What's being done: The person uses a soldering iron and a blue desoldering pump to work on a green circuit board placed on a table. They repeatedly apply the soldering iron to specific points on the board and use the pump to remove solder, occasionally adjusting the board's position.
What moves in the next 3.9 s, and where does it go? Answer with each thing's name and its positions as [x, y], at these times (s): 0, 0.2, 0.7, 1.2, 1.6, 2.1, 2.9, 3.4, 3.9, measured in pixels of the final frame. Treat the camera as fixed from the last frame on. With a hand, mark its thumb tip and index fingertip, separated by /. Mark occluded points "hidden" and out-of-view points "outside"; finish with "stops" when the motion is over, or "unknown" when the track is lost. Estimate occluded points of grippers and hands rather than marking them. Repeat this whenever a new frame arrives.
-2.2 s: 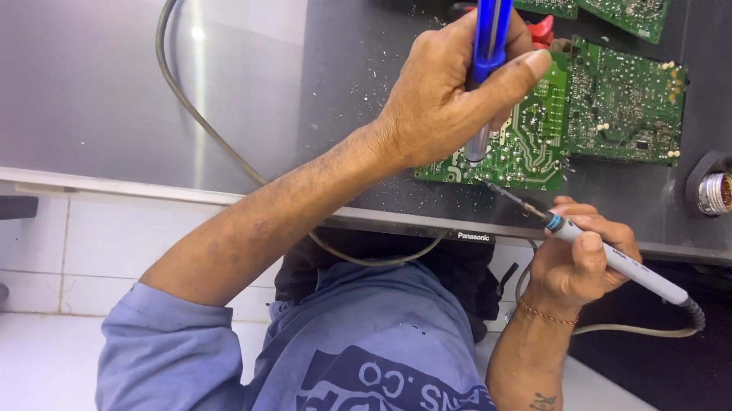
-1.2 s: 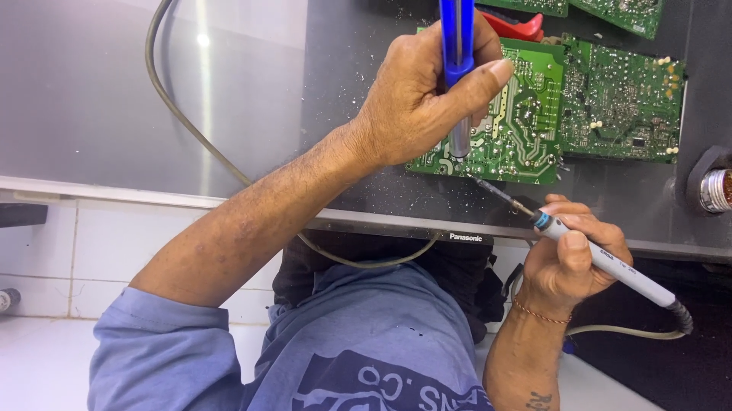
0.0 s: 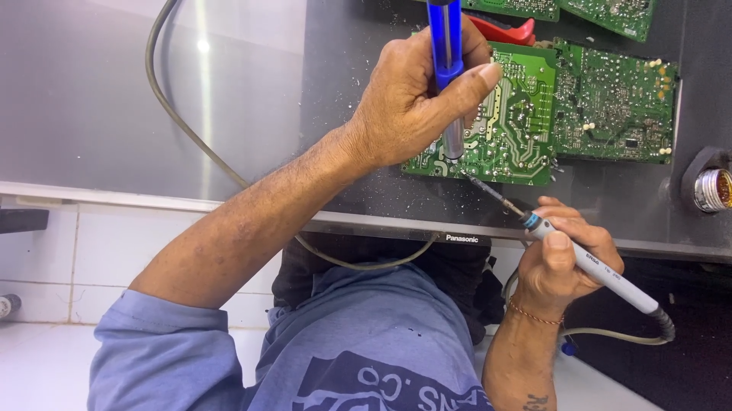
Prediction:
blue desoldering pump: [448, 71] [448, 71] [448, 71] [456, 65] [461, 39] [436, 73] [476, 60] [466, 75] [462, 77]
left hand: [494, 70]/[480, 80] [493, 69]/[480, 80] [494, 71]/[483, 80] [501, 57]/[496, 44] outside/[505, 16] outside/[449, 89] [516, 29]/outside [513, 79]/[480, 36] [506, 80]/[474, 48]

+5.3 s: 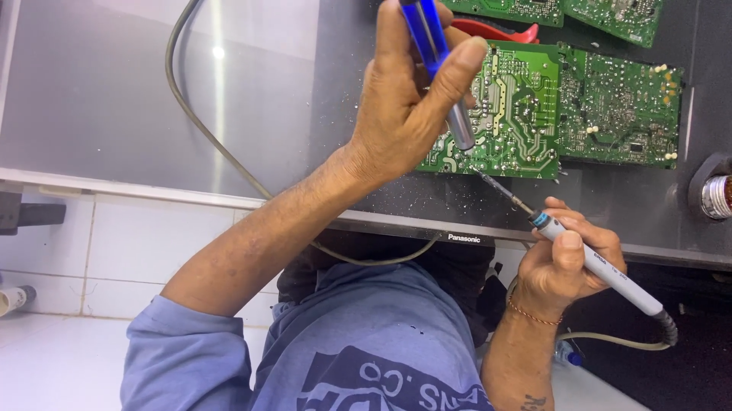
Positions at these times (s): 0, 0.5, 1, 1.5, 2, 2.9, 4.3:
blue desoldering pump: [440, 71] [446, 76] [448, 76] [447, 75] [448, 76] [428, 61] [415, 50]
left hand: [474, 52]/[448, 28] [483, 64]/[460, 37] [482, 67]/[463, 33] [481, 69]/[460, 32] [484, 72]/[464, 35] outside/[457, 64] outside/[415, 17]

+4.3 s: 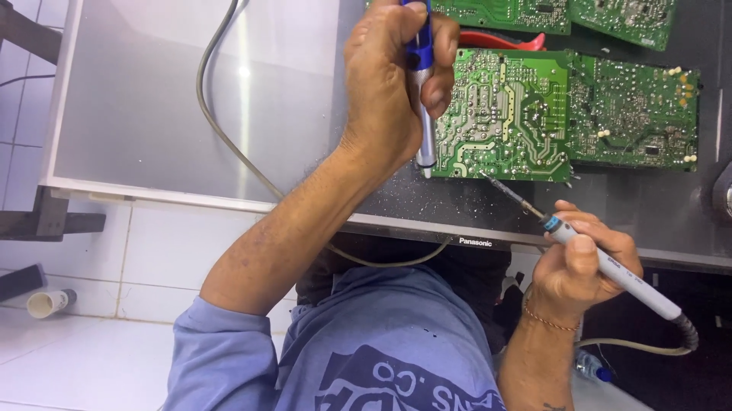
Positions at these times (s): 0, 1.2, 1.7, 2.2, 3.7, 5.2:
blue desoldering pump: [420, 63] [602, 143] [622, 118] [627, 85] [609, 87] [579, 78]
grey soldering iron: [588, 250] [674, 123] [726, 89] outside outside [677, 33]
left hand: [416, 13]/[419, 33] [584, 154]/[551, 198] [600, 135]/[656, 101] [610, 102]/[662, 52] [594, 113]/[621, 73] [563, 110]/[567, 138]
right hand: [578, 238]/[580, 233] [729, 118]/[657, 75] [678, 124]/[720, 22] [655, 105]/outside outside [613, 53]/outside

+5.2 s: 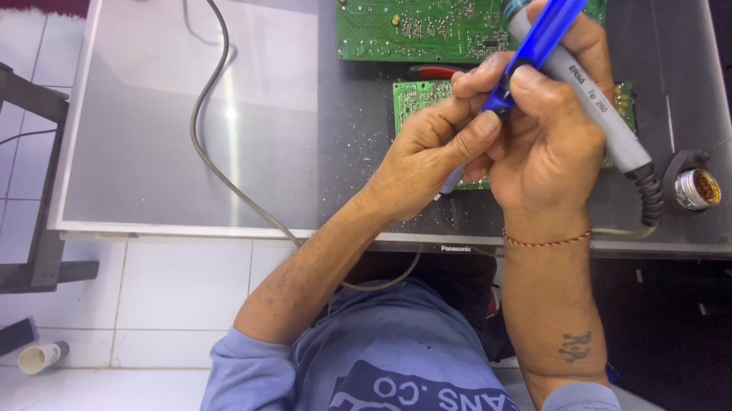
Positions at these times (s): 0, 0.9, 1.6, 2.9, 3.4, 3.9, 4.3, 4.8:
blue desoldering pump: [501, 100] [495, 122] [498, 111] [426, 77] [431, 86] [404, 107] [383, 125] [380, 140]
grey soldering iron: [563, 64] [570, 86] [559, 84] [624, 227] [575, 230] [570, 226] [561, 228] [559, 229]
left hand: [491, 125]/[502, 147] [484, 140]/[498, 92] [485, 126]/[503, 141] [421, 45]/[456, 67] [451, 82]/[450, 94] unknown
right hand: [521, 81]/[532, 17] [568, 82]/[538, 39] [517, 101]/[534, 46] [630, 246]/[622, 202] [572, 215]/[574, 228] [563, 210]/[564, 221] [554, 213]/[557, 220] [551, 214]/[556, 221]

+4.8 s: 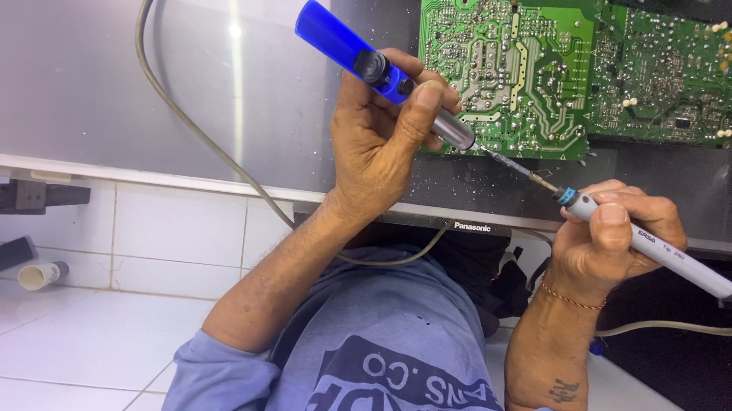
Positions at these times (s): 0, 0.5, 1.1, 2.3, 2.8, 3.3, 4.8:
blue desoldering pump: [392, 83] [398, 86] [402, 87] [408, 95] [404, 97] [410, 98] [402, 101]
left hand: [431, 93]/[419, 70] [435, 99]/[423, 73] [438, 100]/[425, 76] [438, 106]/[435, 81] [431, 106]/[426, 81] [441, 110]/[437, 86] [430, 113]/[430, 87]

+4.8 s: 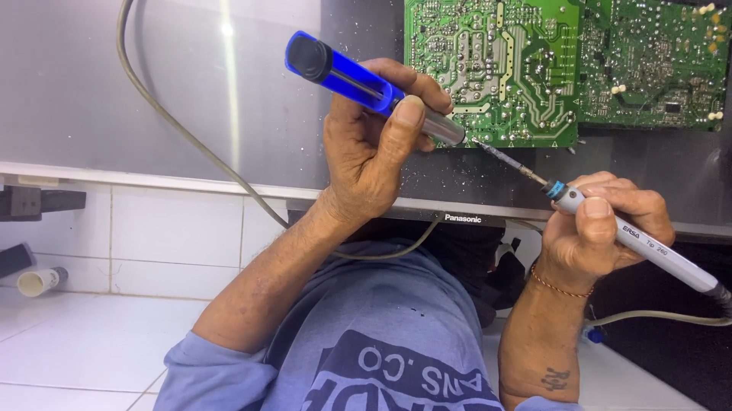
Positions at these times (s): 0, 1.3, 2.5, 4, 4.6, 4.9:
blue desoldering pump: [383, 96] [390, 105] [367, 93] [372, 99] [377, 104] [378, 111]
left hand: [410, 107]/[411, 81] [416, 114]/[415, 85] [394, 97]/[391, 73] [394, 103]/[393, 79] [403, 110]/[400, 84] [405, 121]/[404, 95]
right hand: [591, 200]/[601, 206] [592, 202]/[603, 209] [591, 189]/[590, 193] [592, 187]/[591, 192] [583, 197]/[582, 201] [586, 197]/[585, 202]

